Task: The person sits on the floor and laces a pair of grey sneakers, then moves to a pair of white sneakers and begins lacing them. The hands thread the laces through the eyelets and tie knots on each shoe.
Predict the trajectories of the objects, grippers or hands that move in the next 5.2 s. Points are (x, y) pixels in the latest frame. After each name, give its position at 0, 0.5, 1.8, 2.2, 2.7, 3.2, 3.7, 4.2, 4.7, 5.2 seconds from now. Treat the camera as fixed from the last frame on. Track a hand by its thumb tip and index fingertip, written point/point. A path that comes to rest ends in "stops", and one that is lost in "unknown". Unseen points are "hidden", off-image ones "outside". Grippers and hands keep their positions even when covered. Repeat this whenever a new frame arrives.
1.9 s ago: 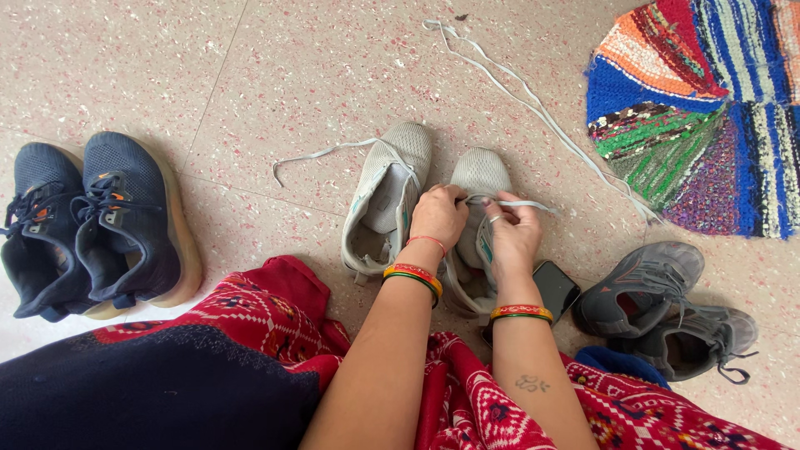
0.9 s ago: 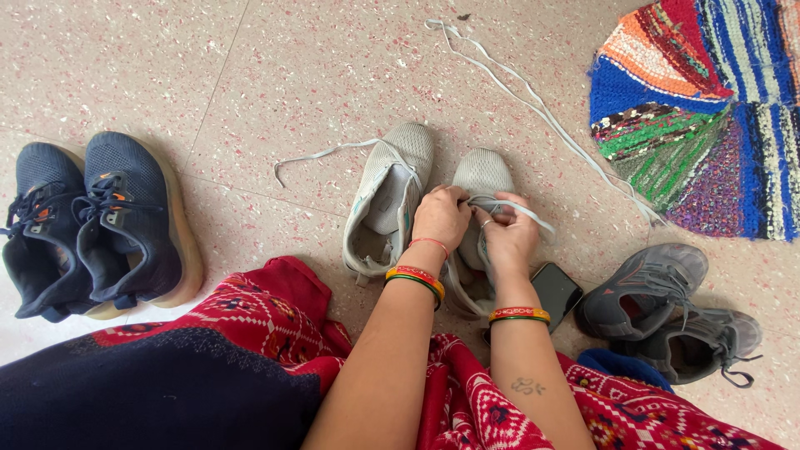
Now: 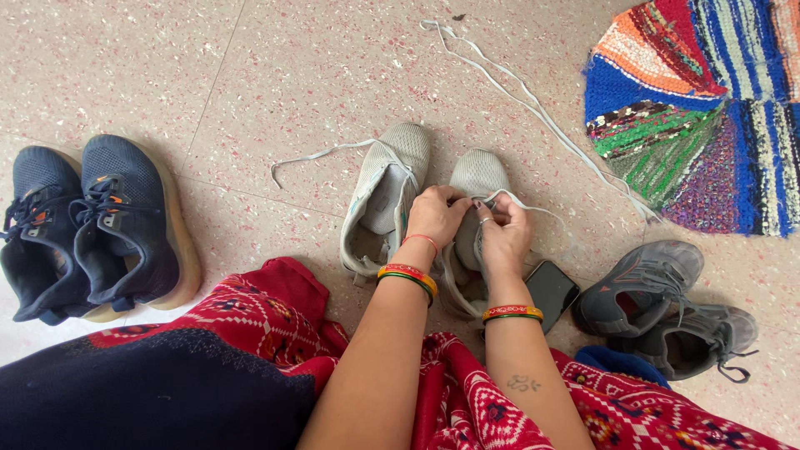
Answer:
light grey shoelace: (488, 199) (496, 208) (665, 215) outside outside outside (725, 289) (594, 220) (509, 195) (489, 198)
left hand: (468, 201)/(461, 199) (473, 209)/(461, 204) (697, 117)/(706, 105) unknown
right hand: (479, 208)/(489, 203) (518, 206)/(518, 206) (739, 129)/(715, 108) outside outside outside outside (643, 157)/(629, 143) (521, 196)/(521, 186) (493, 209)/(500, 198)

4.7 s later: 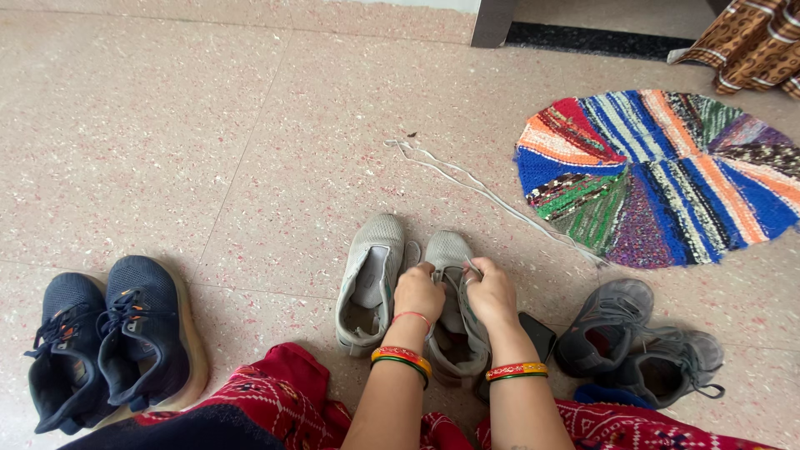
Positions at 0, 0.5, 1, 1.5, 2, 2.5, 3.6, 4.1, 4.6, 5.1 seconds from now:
light grey shoelace: (460, 273) (444, 277) (444, 279) (445, 282) (446, 280) (448, 279) (528, 280) (646, 426) hidden outside
left hand: (441, 284)/(431, 269) (442, 289)/(440, 272) (437, 289)/(439, 275) (446, 293)/(441, 276) (441, 293)/(441, 277) (444, 288)/(434, 285) (520, 224)/(492, 235) unknown
right hand: (470, 272)/(470, 263) (449, 286)/(455, 275) (462, 292)/(449, 278) (454, 291)/(449, 278) (458, 285)/(452, 281) (458, 282)/(454, 279) (538, 227)/(531, 199) (710, 285)/(741, 210) unknown

